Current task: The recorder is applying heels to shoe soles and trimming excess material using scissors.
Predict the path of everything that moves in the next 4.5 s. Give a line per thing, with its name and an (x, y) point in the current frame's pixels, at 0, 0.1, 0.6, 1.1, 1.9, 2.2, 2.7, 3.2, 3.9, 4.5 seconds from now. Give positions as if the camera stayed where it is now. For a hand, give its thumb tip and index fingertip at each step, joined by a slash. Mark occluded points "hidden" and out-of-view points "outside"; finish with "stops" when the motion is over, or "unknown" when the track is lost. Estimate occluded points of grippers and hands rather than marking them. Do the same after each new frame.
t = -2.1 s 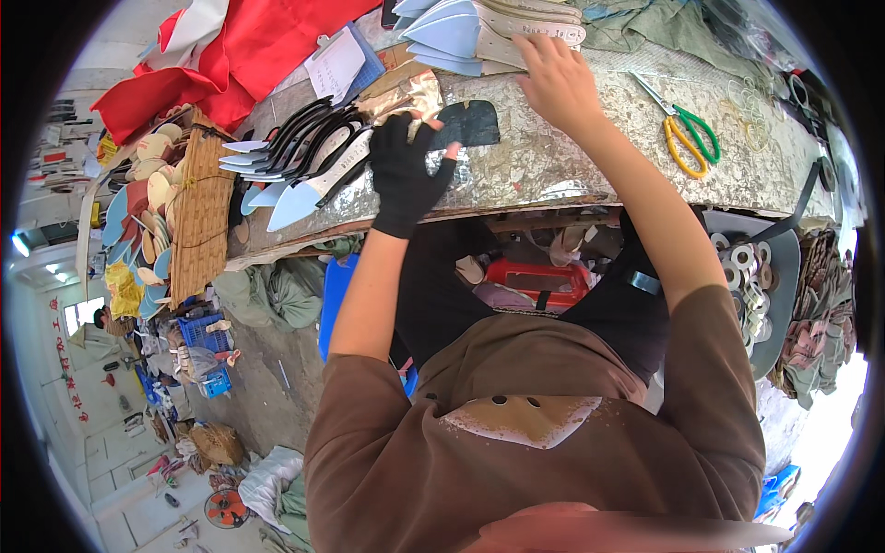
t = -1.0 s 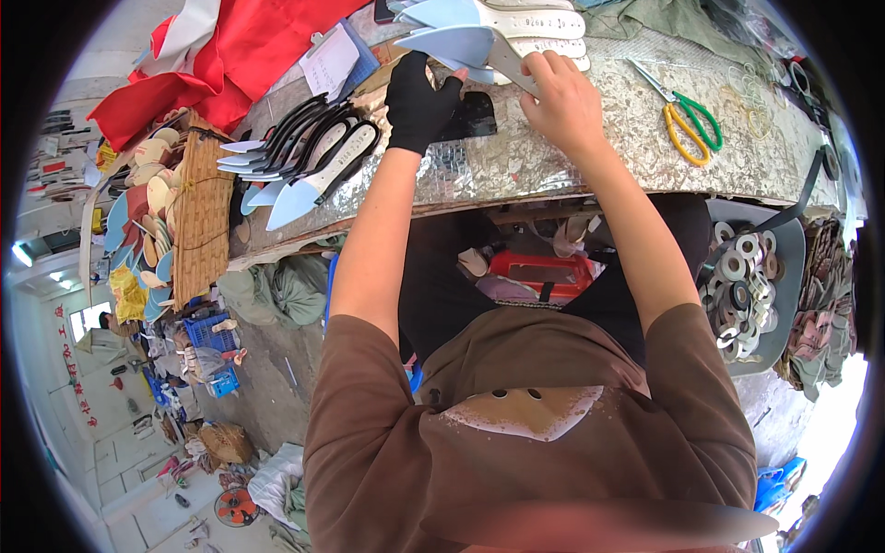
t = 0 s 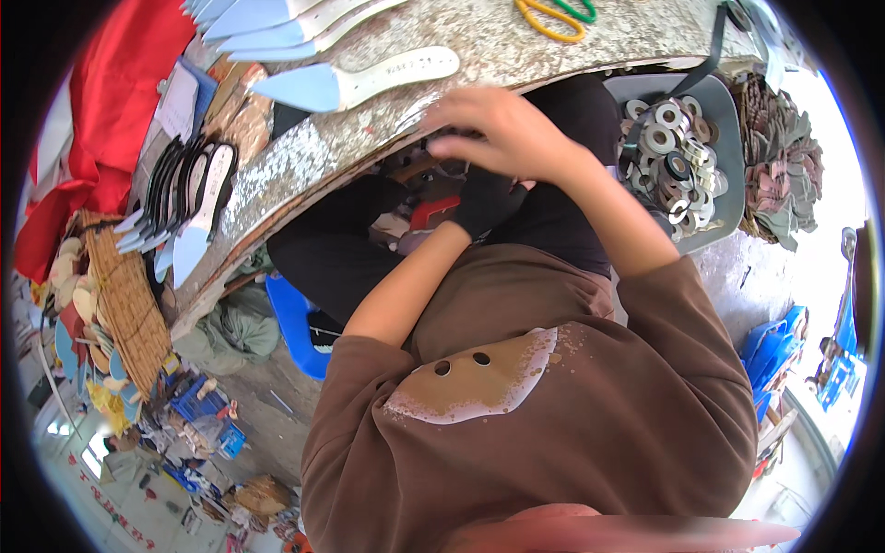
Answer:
white insole with blue pointed toe: (353, 84) (353, 84) (353, 84) (353, 84) (353, 84) (353, 84) (360, 85) (333, 93) (374, 95) (390, 98)
long black tape strip: (604, 176) (612, 176) (469, 199) (504, 184) (474, 240) (433, 160) (411, 177) (320, 100) (457, 118) (461, 115)
left hand: (530, 181)/(522, 159) (526, 183)/(522, 168) (369, 245)/(359, 244) (246, 261)/(246, 265) (294, 266)/(293, 273) (419, 176)/(407, 167) (342, 90)/(324, 73) (319, 98)/(312, 89) (342, 97)/(326, 67) (344, 103)/(342, 94)
right hand: (444, 150)/(431, 122) (497, 178)/(487, 150) (534, 181)/(561, 175) (617, 149)/(639, 156) (617, 184)/(625, 179) (403, 187)/(409, 175) (423, 185)/(425, 178) (354, 100)/(334, 78) (356, 76)/(350, 74) (385, 79)/(395, 76)

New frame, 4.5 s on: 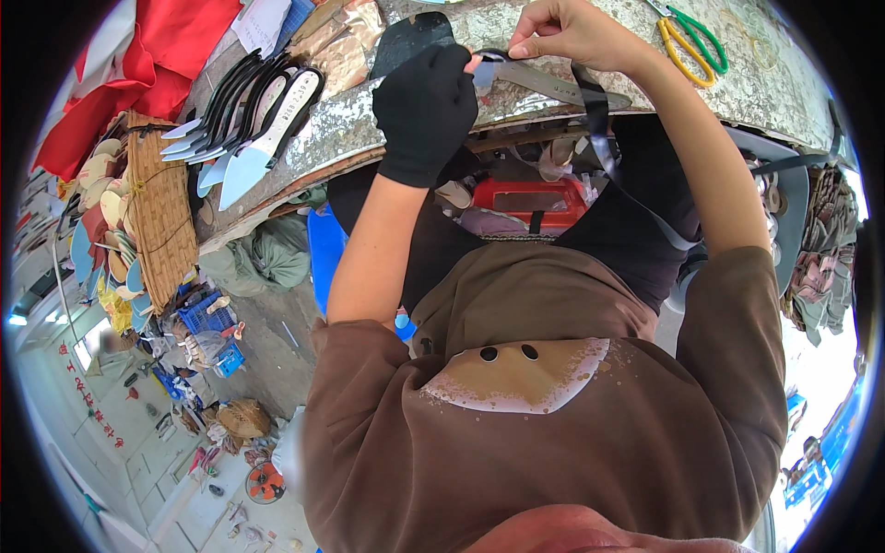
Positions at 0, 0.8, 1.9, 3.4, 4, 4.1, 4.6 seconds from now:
white insole with blue pointed toe: (519, 76) (523, 71) (455, 89) (492, 201) (477, 228) (472, 224) (464, 173)
long black tape strip: (597, 124) (630, 163) (620, 115) (514, 182) (517, 178) (525, 182) (548, 161)
left hand: (468, 65)/(468, 55) (510, 45)/(503, 42) (586, 128)/(571, 111) (498, 149)/(492, 145) (512, 194)/(500, 172) (517, 193)/(506, 175) (516, 154)/(494, 142)
right hand: (515, 54)/(524, 54) (559, 70)/(567, 61) (634, 105)/(668, 117) (529, 189)/(540, 182) (534, 186)/(525, 169) (535, 188)/(529, 181) (561, 144)/(547, 142)

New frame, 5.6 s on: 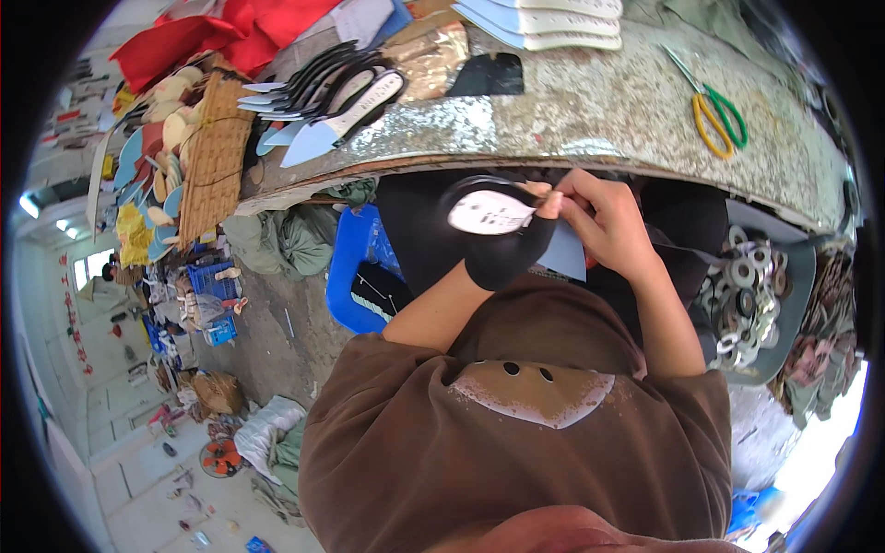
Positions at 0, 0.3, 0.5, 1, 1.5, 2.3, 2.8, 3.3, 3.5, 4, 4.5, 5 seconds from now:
white insole with blue pointed toe: (514, 217) (519, 204) (523, 221) (444, 205) (442, 204) (471, 207) (478, 205) (476, 199) (471, 195) (485, 190) (488, 218) (507, 225)
long black tape strip: (560, 198) (563, 191) (579, 193) (562, 194) (545, 194) (554, 189) (597, 177) (703, 181) (643, 180) (677, 177) (661, 191) (661, 195)
blue clipboard with paper: (371, 18) (371, 18) (371, 18) (371, 18) (383, 13) (364, 9) outside hidden outside hidden hidden hidden
left hand: (557, 200)/(545, 190) (562, 205)/(562, 177) (556, 215)/(558, 179) (451, 220)/(470, 191) (455, 207)/(461, 194) (487, 209)/(491, 205) (498, 209)/(499, 206) (494, 196)/(492, 189) (489, 197)/(486, 190) (510, 194)/(510, 181) (502, 213)/(512, 214) (515, 221)/(525, 221)
right hand: (559, 203)/(567, 198) (556, 197)/(564, 195) (557, 190)/(568, 196) (462, 152)/(469, 140) (395, 4)/(427, 1) (386, 14)/outside outside unknown

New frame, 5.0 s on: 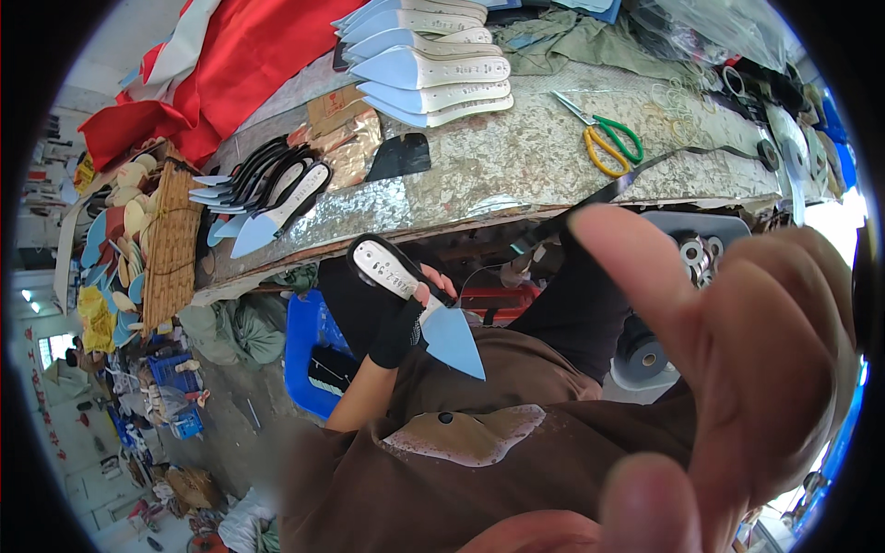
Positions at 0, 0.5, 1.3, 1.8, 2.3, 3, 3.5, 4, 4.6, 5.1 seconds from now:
white insole with blue pointed toe: (419, 296) (389, 268) (337, 314) (411, 290) (452, 349) (416, 287) (409, 282) (259, 237) (273, 232) (273, 232)
long black tape strip: (550, 229) (565, 209) (485, 295) (538, 255) (556, 250) (581, 247) (597, 244) stops
scissors with green and yellow handles: (602, 135) (581, 128) (687, 219) (472, 325) (478, 315) (576, 143) stops
stack of white and blue insoles: (426, 58) (426, 58) (426, 58) (426, 58) (426, 58) (426, 58) (426, 58) (426, 58) (430, 85) (431, 80)
left hand: (423, 291)/(435, 288) (395, 268)/(401, 264) (333, 304)/(355, 303) (437, 294)/(408, 267) (455, 302)/(452, 288) (428, 275)/(432, 272) (367, 271)/(389, 251) (329, 184)/(311, 161) (474, 151)/(444, 111) (471, 147)/(444, 109)
right hand: (510, 176)/(530, 92) (593, 136)/(588, 113) (666, 231)/(681, 212) (466, 367)/(471, 304) (468, 350)/(478, 288) (515, 233)/(504, 196) (440, 280)/(463, 282) (442, 110)/(447, 99) (447, 86)/(445, 58) (443, 69)/(428, 53)

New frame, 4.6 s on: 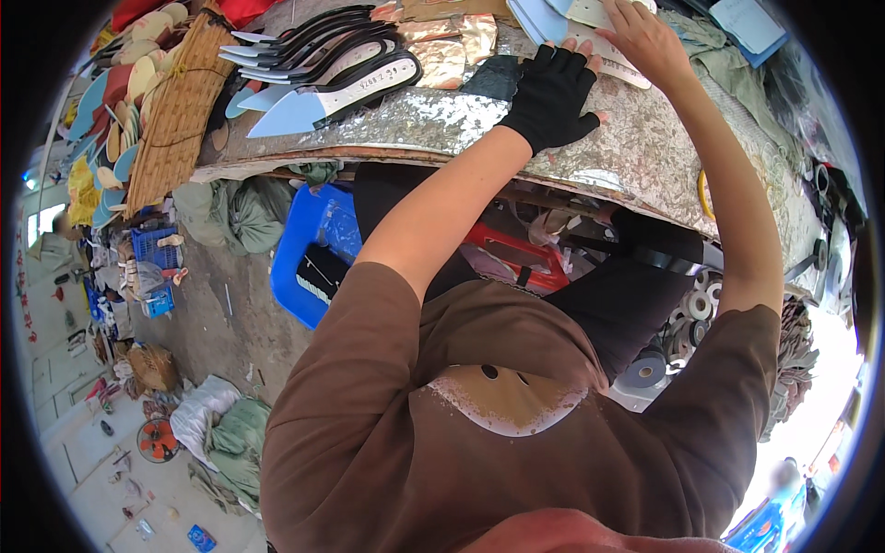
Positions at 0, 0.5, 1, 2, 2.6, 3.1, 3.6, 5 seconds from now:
long black tape strip: (664, 260) (664, 260) (664, 260) (664, 260) (664, 260) (664, 260) (677, 260) (573, 238)
stack of white and blue insoles: (588, 25) (587, 22) (599, 29) (628, 59) (619, 50) hidden hidden (600, 27)
left hand: (603, 114)/(593, 59) (603, 109)/(597, 58) (602, 98)/(582, 47) (585, 68)/(594, 21) (580, 72)/(584, 33) (613, 151)/(606, 123) (626, 260)/(627, 241) (401, 215)/(387, 226)
right hand: (603, 36)/(615, 10) (610, 19)/outside (634, 18)/outside (632, 19)/(630, 2) (651, 14)/(647, 10) (710, 83)/(708, 101) (605, 217)/(618, 188) (664, 285)/(666, 279)

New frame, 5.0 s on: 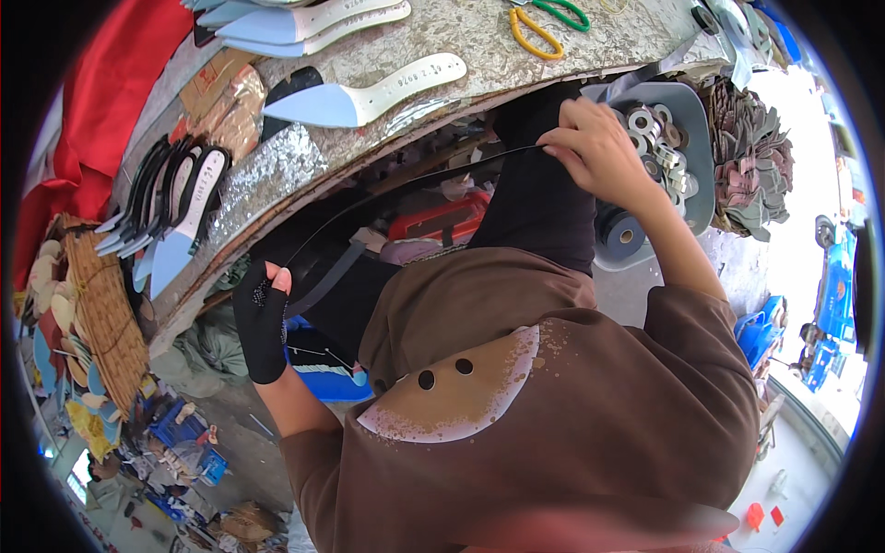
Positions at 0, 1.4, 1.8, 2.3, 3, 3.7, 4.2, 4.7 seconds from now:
long black tape strip: (415, 181) (513, 193) (436, 212) (530, 176) (571, 144) (446, 83) (450, 93) (450, 93)
white insole with blue pointed toe: (366, 100) (366, 100) (366, 100) (366, 100) (362, 102) (386, 90) (396, 94) (403, 97)
left hand: (282, 272)/(279, 288) (389, 246)/(388, 248) (375, 258)/(367, 256) (298, 285)/(294, 281) (308, 102)/(300, 87) (343, 95)/(334, 74) (350, 95)/(345, 85) (352, 103)/(350, 101)
right hand: (552, 151)/(551, 145) (690, 170)/(704, 158) (476, 199)/(494, 175) (658, 124)/(673, 133) (360, 190)/(371, 189) (357, 53)/(354, 50) (363, 67)/(359, 62) (386, 79)/(392, 78)

